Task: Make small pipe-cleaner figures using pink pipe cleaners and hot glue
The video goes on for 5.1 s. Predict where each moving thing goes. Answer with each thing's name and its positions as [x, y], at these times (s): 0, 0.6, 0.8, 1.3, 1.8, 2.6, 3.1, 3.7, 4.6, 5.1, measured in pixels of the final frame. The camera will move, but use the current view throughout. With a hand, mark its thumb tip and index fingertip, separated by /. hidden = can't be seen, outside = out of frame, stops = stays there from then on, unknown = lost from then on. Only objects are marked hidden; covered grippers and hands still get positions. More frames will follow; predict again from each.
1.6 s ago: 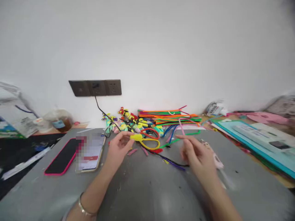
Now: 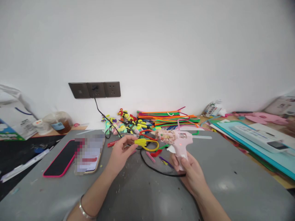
pink hot glue gun: [177, 140] [185, 145] [178, 150] [168, 156] [167, 156] [168, 154] [169, 151] [168, 156] [170, 153] [213, 150]
left hand: [138, 144]/[137, 141] [138, 142]/[136, 141] [138, 143]/[136, 140] [137, 145]/[138, 142] [138, 146]/[139, 143] [136, 145]/[136, 142] [134, 144]/[134, 142] [138, 145]/[137, 144] [135, 143]/[134, 142] [132, 140]/[131, 139]
right hand: [183, 156]/[175, 160] [188, 159]/[177, 163] [175, 167]/[168, 171] [162, 166]/[162, 172] [160, 165]/[156, 165] [163, 161]/[159, 166] [163, 159]/[160, 164] [163, 164]/[161, 171] [163, 161]/[160, 167] [203, 149]/[196, 146]

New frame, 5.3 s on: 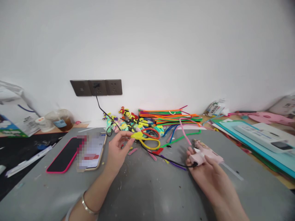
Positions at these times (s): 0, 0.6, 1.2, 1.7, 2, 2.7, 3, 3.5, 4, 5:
folded yellow pipe-cleaner piece: [137, 136] [132, 131] [128, 129] [125, 128] [124, 128] [134, 134] [135, 135] [136, 136] [136, 138] [135, 138]
short yellow pipe-cleaner segment: [128, 149] [128, 149] [138, 138] [145, 130] [163, 126] [142, 128] [137, 131] [136, 131] [135, 133] hidden
left hand: [133, 138]/[132, 136] [129, 133]/[126, 132] [127, 131]/[124, 129] [120, 130]/[123, 130] [120, 130]/[123, 130] [133, 136]/[130, 132] stops
right hand: [203, 154]/[199, 148] [171, 166]/[163, 163] [129, 149]/[126, 151] [146, 126]/[146, 126] [160, 119]/[162, 123] [144, 129]/[146, 131] [139, 133]/[142, 135] [140, 132]/[141, 134] [139, 136]/[137, 137] [138, 137]/[135, 138]

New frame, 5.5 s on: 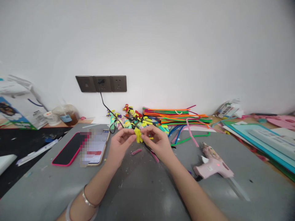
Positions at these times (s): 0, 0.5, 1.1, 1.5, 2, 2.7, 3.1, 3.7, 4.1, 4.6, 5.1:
left hand: [136, 135]/[134, 134] [138, 137]/[134, 133] [138, 138]/[135, 131] [138, 137]/[135, 132] [139, 138]/[136, 133] [139, 138]/[135, 133] [139, 138]/[135, 133] [139, 138]/[135, 130] [139, 137]/[135, 132] [139, 138]/[137, 132] [136, 136]/[140, 132]

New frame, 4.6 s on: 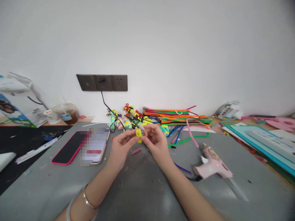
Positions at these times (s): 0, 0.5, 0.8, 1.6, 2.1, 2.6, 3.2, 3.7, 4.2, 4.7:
folded yellow pipe-cleaner piece: [139, 134] [140, 133] [139, 133] [139, 132] [139, 133] [140, 134] [139, 131] [144, 138] [148, 141] [148, 149]
long pink pipe cleaner: [190, 133] [190, 133] [190, 133] [190, 133] [190, 133] [190, 133] [190, 133] [190, 133] [201, 136] [186, 126]
left hand: [139, 137]/[138, 131] [137, 135]/[141, 131] [135, 131]/[135, 130] [137, 133]/[134, 131] [138, 134]/[134, 132] [138, 135]/[135, 134] [137, 134]/[133, 132] [142, 138]/[138, 135] [145, 144]/[142, 142] [143, 151]/[145, 146]
right hand: [141, 135]/[144, 128] [140, 135]/[141, 132] [147, 130]/[140, 127] [144, 131]/[143, 131] [144, 132]/[145, 132] [144, 132]/[144, 133] [161, 124]/[158, 118] [182, 136]/[190, 128] [197, 133]/[204, 141] unknown

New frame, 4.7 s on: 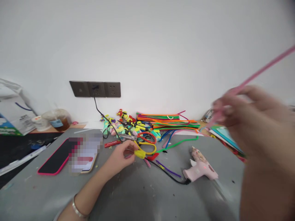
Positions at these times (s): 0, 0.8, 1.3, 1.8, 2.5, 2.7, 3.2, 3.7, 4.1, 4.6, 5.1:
folded yellow pipe-cleaner piece: [140, 154] [137, 161] stops
long pink pipe cleaner: [175, 131] [150, 116] [166, 133] [160, 116] [138, 120] [134, 121] [133, 121] [165, 113] [162, 121] [166, 146] [166, 121]
left hand: [135, 156]/[137, 151] [142, 152]/[136, 157] [125, 136]/[123, 141] [133, 141]/[134, 150] [147, 170]/[146, 172] [146, 170]/[146, 172] [147, 171]/[145, 173] [139, 150]/[135, 156] [130, 140]/[128, 144] [126, 138]/[124, 143] [131, 139]/[133, 142]

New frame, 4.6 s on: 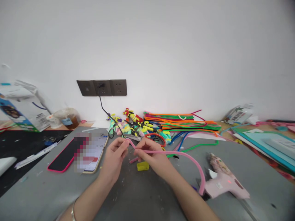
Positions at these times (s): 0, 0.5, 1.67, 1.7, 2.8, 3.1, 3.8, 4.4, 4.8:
long pink pipe cleaner: [177, 153] [178, 123] [176, 133] [177, 138] [161, 119] [142, 125] [178, 141] [181, 135] [150, 121]
left hand: [130, 140]/[128, 145] [135, 142]/[139, 144] [138, 145]/[133, 156] [137, 145]/[132, 156] [146, 154]/[142, 164] [150, 171]/[147, 175] [136, 144]/[135, 149] [137, 144]/[140, 149] [150, 161]/[148, 168]
right hand: [134, 149]/[139, 152] [151, 133]/[150, 142] [141, 143]/[145, 148] [140, 144]/[145, 149] [141, 141]/[145, 153] [136, 149]/[144, 161] [141, 142]/[146, 151] [149, 135]/[149, 143] [139, 145]/[144, 156]

